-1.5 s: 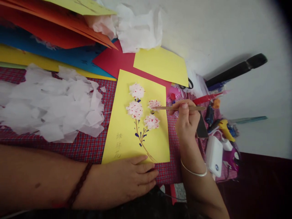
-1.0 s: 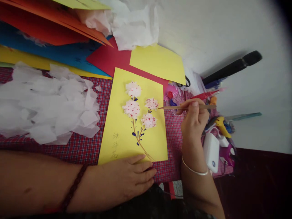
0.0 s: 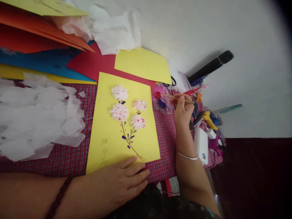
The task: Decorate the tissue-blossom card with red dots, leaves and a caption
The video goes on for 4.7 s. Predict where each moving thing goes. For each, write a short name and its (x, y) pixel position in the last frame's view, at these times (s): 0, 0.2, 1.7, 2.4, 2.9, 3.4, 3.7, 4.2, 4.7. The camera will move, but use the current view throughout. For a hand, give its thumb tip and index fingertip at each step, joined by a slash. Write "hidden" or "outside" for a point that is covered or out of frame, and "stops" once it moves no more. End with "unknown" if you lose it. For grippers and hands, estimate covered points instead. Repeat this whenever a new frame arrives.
pointed wooden stick: (178, 99) (175, 99) (145, 98) (178, 92) (171, 95) (139, 91) (129, 90) (132, 90) (129, 94)
left hand: (134, 198)/(147, 183) (135, 197)/(147, 183) (133, 197)/(147, 184) (134, 197)/(147, 183) (135, 196)/(147, 183) (133, 197)/(144, 185) (133, 195)/(140, 187) stops
right hand: (182, 94)/(175, 97) (177, 95)/(171, 97) (147, 93)/(143, 97) (179, 87)/(172, 91) (174, 90)/(169, 94) (143, 86)/(138, 90) (129, 86)/(126, 90) (132, 86)/(129, 89) (130, 89)/(127, 95)

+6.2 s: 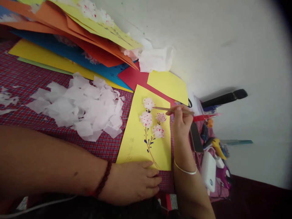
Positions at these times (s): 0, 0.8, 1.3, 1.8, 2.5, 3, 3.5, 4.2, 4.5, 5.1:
pointed wooden stick: (173, 110) (197, 113) (191, 110) (173, 111) (173, 108) (174, 110) (185, 109) (197, 121) (203, 122) (196, 129)
left hand: (149, 197)/(159, 190) (149, 197)/(159, 189) (148, 198)/(161, 190) (148, 197)/(161, 190) (149, 197)/(160, 189) (149, 198)/(160, 190) (148, 197)/(160, 190) (150, 199)/(161, 195) (153, 200)/(136, 195) (94, 142)/(81, 160)
right hand: (178, 106)/(172, 110) (198, 108)/(191, 111) (198, 106)/(188, 110) (179, 106)/(171, 111) (179, 104)/(171, 107) (181, 106)/(172, 109) (193, 107)/(183, 109) (207, 118)/(197, 120) (216, 120)/(206, 122) (210, 126)/(203, 129)

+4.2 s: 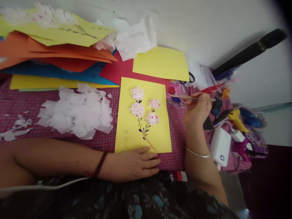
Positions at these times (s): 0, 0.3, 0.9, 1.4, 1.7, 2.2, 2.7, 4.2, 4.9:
yellow card with tissue blossoms: (143, 114) (143, 114) (143, 114) (143, 114) (143, 114) (143, 114) (143, 117) (142, 100) (128, 57)
pointed wooden stick: (193, 98) (199, 98) (184, 109) (194, 125) (191, 132) (188, 125) (186, 123) (223, 104) (210, 99)
left hand: (147, 176)/(159, 173) (142, 178)/(128, 174) (91, 140)/(86, 154) (95, 146)/(91, 152) (94, 152)/(88, 161) (124, 154)/(126, 151) (118, 142)/(116, 134) (136, 131)/(135, 126) (124, 91)/(124, 87)
right hand: (203, 93)/(193, 97) (214, 92)/(203, 97) (198, 103)/(191, 108) (203, 125)/(200, 129) (200, 135)/(200, 137) (197, 123)/(193, 125) (197, 121)/(191, 123) (233, 103)/(223, 104) (225, 102)/(212, 99)

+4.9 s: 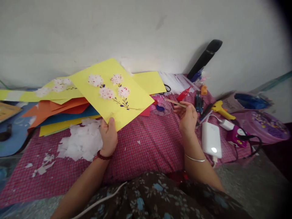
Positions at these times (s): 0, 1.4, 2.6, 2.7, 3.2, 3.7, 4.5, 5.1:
yellow card with tissue blossoms: (113, 92) (151, 99) (143, 123) stops
pointed wooden stick: (179, 104) hidden (150, 119) (149, 123) (150, 124) (151, 124) (149, 125) (145, 128)
left hand: (113, 118)/(113, 114) (127, 125)/(129, 123) (125, 122)/(128, 127) (125, 123)/(129, 128) (126, 123)/(130, 127) (126, 124)/(130, 127) (126, 124)/(127, 120) (126, 124)/(128, 120)
right hand: (189, 104)/(181, 103) (183, 101)/(174, 103) (161, 119)/(158, 121) (156, 124)/(153, 127) (154, 123)/(152, 127) (155, 123)/(153, 129) (155, 124)/(153, 129) (148, 128)/(147, 132)

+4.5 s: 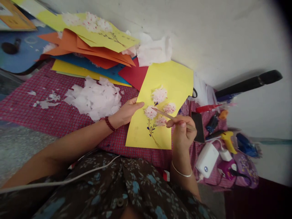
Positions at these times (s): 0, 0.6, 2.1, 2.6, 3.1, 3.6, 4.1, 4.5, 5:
yellow card with tissue blossoms: (154, 113) (154, 113) (154, 116) (156, 115) (156, 115) (153, 121) (151, 124) (153, 127) (154, 128)
pointed wooden stick: (172, 118) (166, 119) (170, 118) (169, 114) (173, 114) (175, 116) (169, 119) (184, 115) (179, 114)
left hand: (146, 104)/(148, 101) (146, 105)/(148, 102) (143, 105)/(145, 100) (143, 107)/(147, 99) (143, 108)/(143, 94) (143, 107)/(142, 96) (145, 100)/(148, 101) (147, 105)/(149, 103) (149, 106)/(149, 105)
right hand: (181, 121)/(173, 124) (170, 121)/(165, 124) (177, 115)/(171, 116) (174, 112)/(169, 112) (178, 111)/(173, 113) (180, 112)/(174, 113) (173, 116)/(167, 118) (194, 114)/(187, 114) (185, 116)/(178, 112)

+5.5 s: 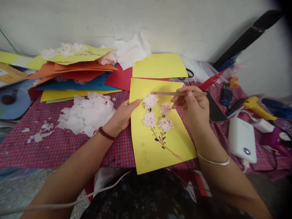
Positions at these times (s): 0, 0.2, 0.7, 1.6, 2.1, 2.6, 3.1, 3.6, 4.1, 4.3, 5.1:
yellow card with tissue blossoms: (158, 123) (158, 123) (159, 124) (159, 125) (159, 127) stops
pointed wooden stick: (179, 94) (178, 95) (176, 95) (176, 95) (173, 97) (170, 97) (171, 97) (177, 99) (167, 103) (166, 103) (185, 94)
left hand: (143, 101)/(144, 100) (143, 101)/(145, 100) (144, 102)/(144, 98) (144, 102)/(145, 101) (142, 101)/(144, 99) (142, 101)/(144, 99) (141, 101)/(142, 97) (136, 97)/(141, 97) (137, 97)/(142, 95) (137, 97)/(142, 96) (135, 96)/(139, 96)
right hand: (187, 90)/(178, 93) (184, 91)/(175, 94) (184, 88)/(176, 94) (182, 90)/(177, 93) (177, 92)/(173, 94) (174, 93)/(170, 96) (177, 92)/(173, 95) (184, 92)/(178, 96) (172, 101)/(166, 101) (171, 101)/(165, 102) (193, 88)/(185, 92)

